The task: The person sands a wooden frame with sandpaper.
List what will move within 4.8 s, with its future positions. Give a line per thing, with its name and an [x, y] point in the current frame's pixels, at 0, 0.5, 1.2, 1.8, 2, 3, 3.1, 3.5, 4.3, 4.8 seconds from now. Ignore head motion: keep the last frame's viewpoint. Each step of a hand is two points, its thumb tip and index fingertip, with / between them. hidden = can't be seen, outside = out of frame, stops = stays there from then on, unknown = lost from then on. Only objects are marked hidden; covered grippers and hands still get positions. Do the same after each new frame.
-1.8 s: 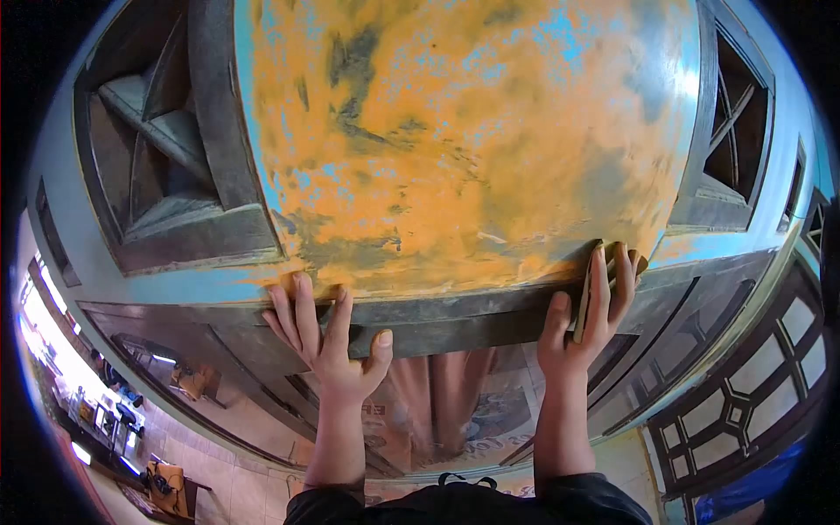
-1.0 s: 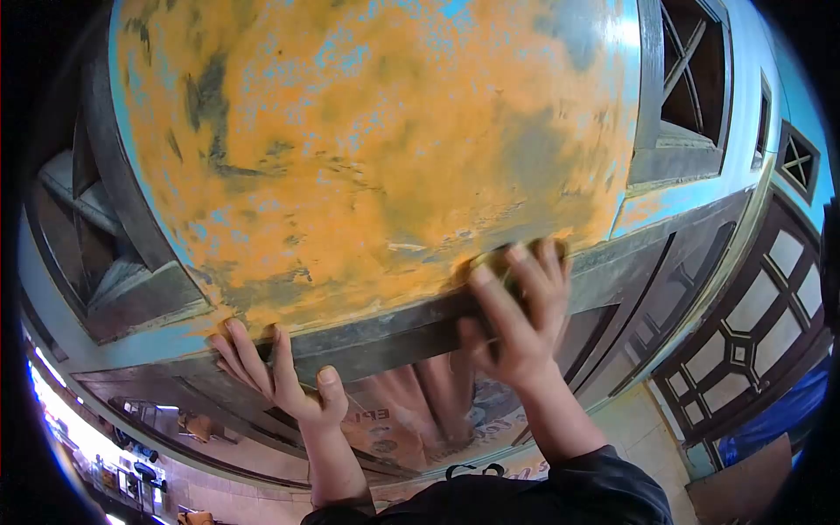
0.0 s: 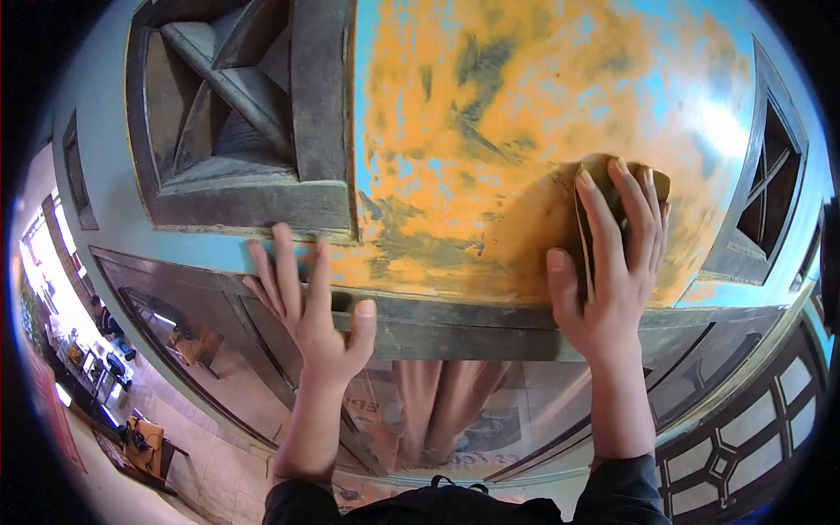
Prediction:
yellow-green sandpaper sheet: [621, 210] [463, 189] outside [733, 24] [697, 26] [709, 1] outside hidden hidden outside
left hand: [364, 298]/[322, 238] [347, 272]/[334, 211] [422, 331]/[425, 257] outside outside [734, 130]/[769, 67] [712, 107]/[747, 43] unknown
right hand: [548, 244]/[575, 183] [432, 265]/[402, 197] [489, 39]/outside [703, 35]/outside [667, 81]/[662, 13] [730, 63]/[715, 52] [734, 68]/[711, 52] [754, 56]/[733, 22] [736, 52]/[734, 13] [721, 50]/[727, 5]

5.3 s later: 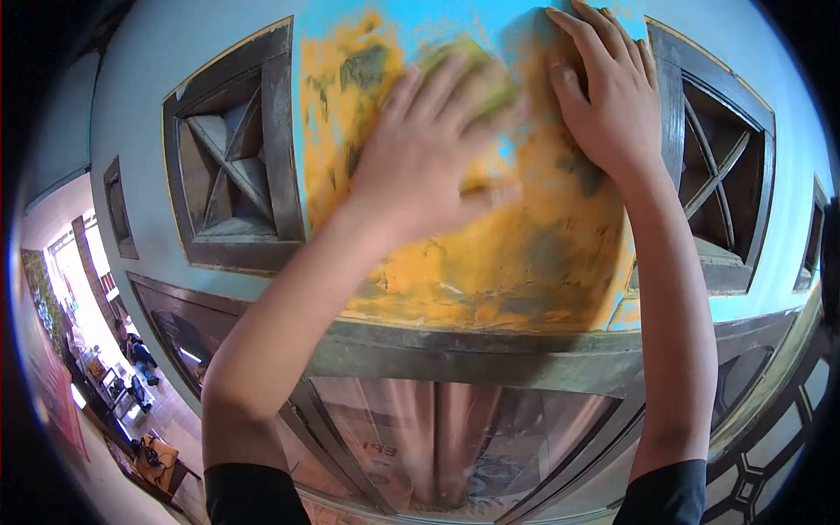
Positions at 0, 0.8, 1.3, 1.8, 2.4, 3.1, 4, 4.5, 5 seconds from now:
yellow-green sandpaper sheet: [465, 79] [421, 63] [444, 19] outside outside [335, 14] [275, 12] [308, 11] [439, 40]
left hand: [511, 182]/[525, 100] [474, 170]/[488, 90] [446, 1]/outside [537, 24]/outside [553, 30]/outside [392, 49]/outside outside [397, 6]/outside [480, 96]/[475, 11]
right hand: [571, 67]/[569, 8] [562, 64]/[556, 17] [586, 62]/[573, 25] [598, 61]/[590, 17] [608, 57]/[597, 16] [586, 64]/[587, 20] [573, 70]/[578, 23] [585, 68]/[583, 24] [590, 65]/[586, 25]

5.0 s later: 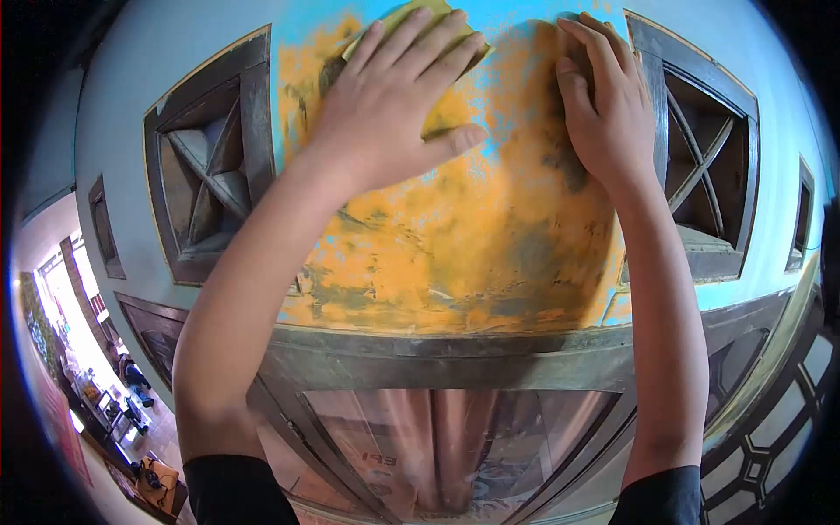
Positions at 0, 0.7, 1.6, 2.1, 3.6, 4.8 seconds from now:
yellow-green sandpaper sheet: [417, 42] [468, 118] [484, 225] [500, 181] [482, 199] [496, 319]
left hand: [461, 97]/[453, 11] [498, 201]/[519, 112] [450, 258]/[469, 258] [417, 286]/[420, 216] [376, 340]/[365, 289] [377, 358]/[351, 310]
right hand: [571, 60]/[565, 20] [582, 59]/[573, 29] [583, 114]/[570, 79] [498, 212]/[473, 169] [457, 239]/[441, 191] [453, 348]/[465, 305]

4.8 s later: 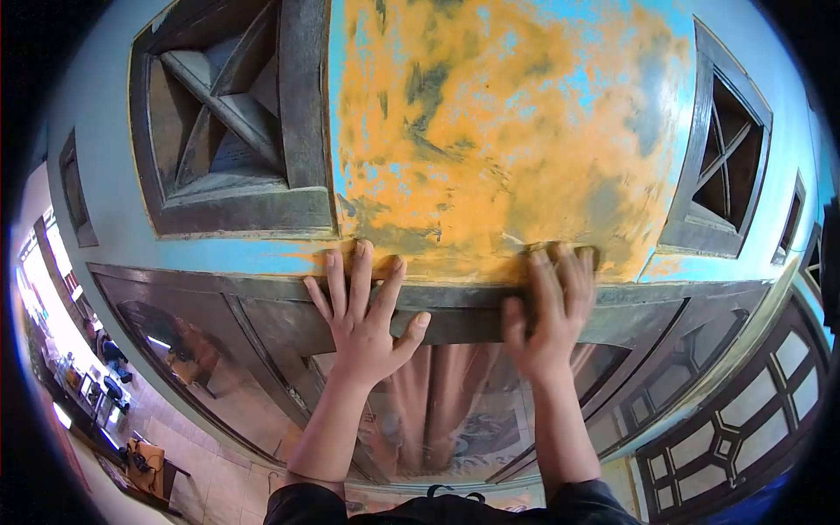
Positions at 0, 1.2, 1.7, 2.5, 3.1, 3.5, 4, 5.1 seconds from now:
yellow-green sandpaper sheet: [562, 269] [515, 279] [429, 270] [387, 259] [377, 246] [358, 239] [377, 244] [486, 115]
left hand: [420, 312]/[393, 258] [348, 300]/[321, 254] [279, 286]/[245, 245] unknown
right hand: [510, 299]/[533, 253] [456, 311]/[469, 265] [390, 302]/[387, 257] [362, 309]/[340, 271] [369, 316]/[335, 275] [359, 312]/[312, 268] [367, 308]/[338, 270] [442, 205]/[435, 131]

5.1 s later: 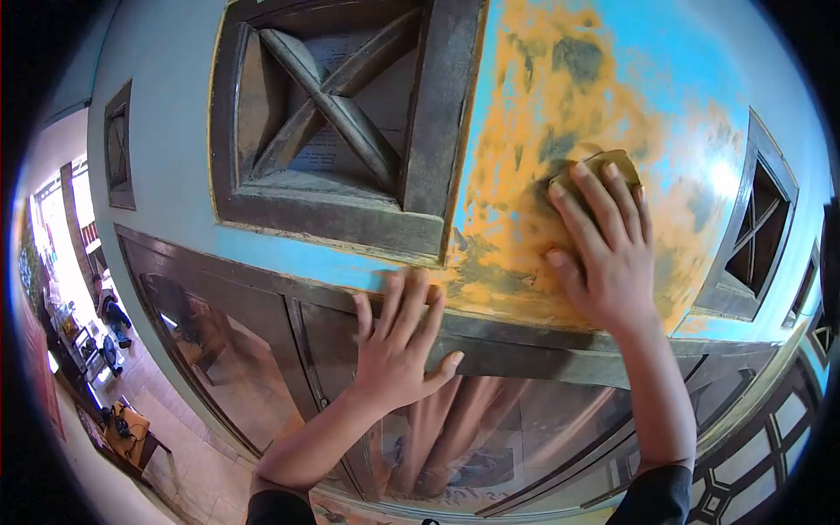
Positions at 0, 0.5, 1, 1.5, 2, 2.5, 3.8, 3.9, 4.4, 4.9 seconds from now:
yellow-green sandpaper sheet: [597, 186] [611, 250] [623, 261] [598, 263] [478, 231] [489, 230] [585, 213] [592, 247] [505, 186] [528, 287]
left hand: [453, 352]/[435, 290] [505, 319]/[505, 246] [519, 235]/[531, 175] [622, 359]/[657, 300] [543, 318]/[529, 230] [519, 325]/[527, 246] [602, 307]/[631, 227] [602, 326]/[630, 249] [555, 253]/[541, 165] [557, 348]/[556, 277]
right hand: [546, 255]/[554, 190] [571, 313]/[575, 260] [627, 299]/[619, 282] [614, 303]/[619, 281] [636, 299]/[636, 275] [636, 302]/[637, 279] [643, 299]/[649, 274] [643, 300]/[649, 273] [636, 285]/[652, 246] [620, 310]/[637, 273]

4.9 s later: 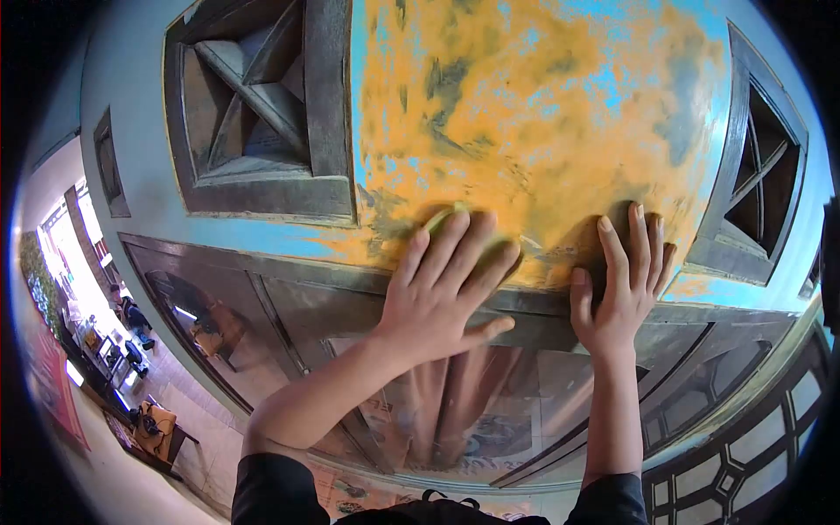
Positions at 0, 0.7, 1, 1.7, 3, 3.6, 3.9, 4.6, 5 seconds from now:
yellow-green sandpaper sheet: [462, 241] [320, 256] [314, 262] [295, 257] [282, 251] [285, 241] [300, 240] [499, 289] [589, 291]
left hand: [505, 311]/[495, 228] [385, 288]/[333, 232] [372, 297]/[321, 240] [350, 287]/[304, 236] [345, 283]/[296, 233] [363, 283]/[318, 228] [366, 275]/[313, 220] [500, 333]/[529, 307] [541, 330]/[550, 327]
right hand: [584, 266]/[600, 220] [571, 306]/[596, 268] [572, 305]/[598, 268] [488, 304]/[502, 268] [452, 301]/[447, 274] [585, 277]/[602, 241] [587, 282]/[606, 246] [592, 311]/[600, 273] [556, 381]/[570, 343]

